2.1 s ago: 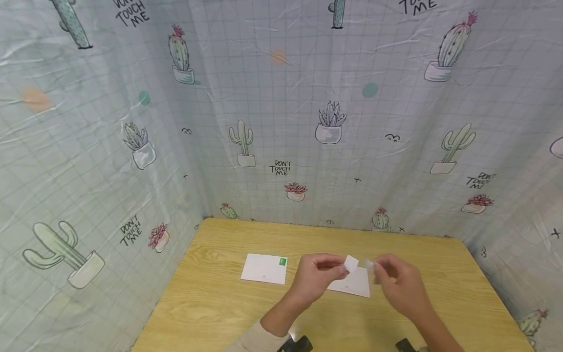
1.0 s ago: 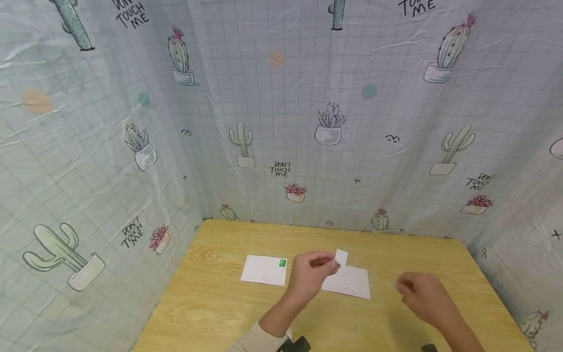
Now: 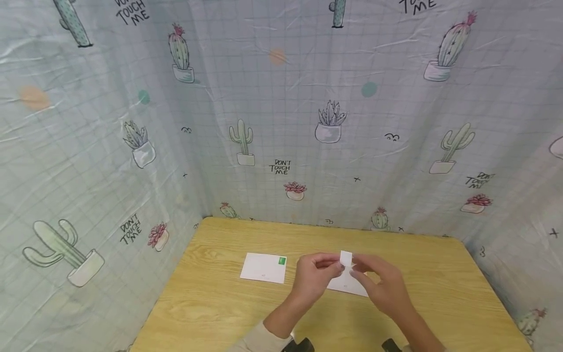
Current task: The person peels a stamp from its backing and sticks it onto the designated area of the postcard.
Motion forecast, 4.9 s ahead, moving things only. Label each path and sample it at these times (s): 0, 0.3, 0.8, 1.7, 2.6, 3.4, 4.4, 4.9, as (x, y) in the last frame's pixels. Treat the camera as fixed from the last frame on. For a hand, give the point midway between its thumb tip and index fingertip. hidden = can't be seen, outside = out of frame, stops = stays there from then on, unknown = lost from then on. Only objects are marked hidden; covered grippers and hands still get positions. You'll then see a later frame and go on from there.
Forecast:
green postage stamp with white back: (346, 258) (344, 259) (348, 261) (351, 266) (346, 268) (352, 270) (358, 273) (359, 273)
left hand: (341, 263) (340, 263) (344, 264) (349, 268) (341, 266) (332, 262) (329, 271) (326, 273)

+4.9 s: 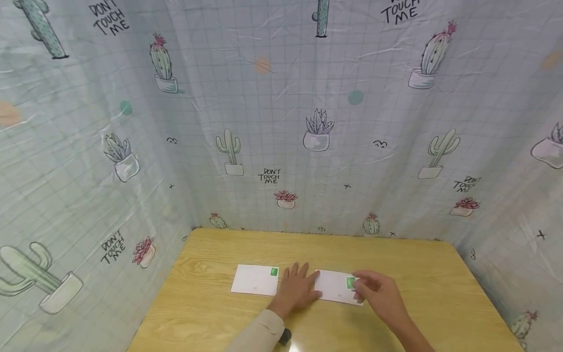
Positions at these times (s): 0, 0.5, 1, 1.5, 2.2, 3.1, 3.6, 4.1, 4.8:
green postage stamp with white back: (351, 283) (354, 279) (358, 273) (360, 273) (357, 273) (356, 277) stops
right hand: (352, 281) (355, 277) (360, 271) (363, 271) (360, 272) (358, 275) stops

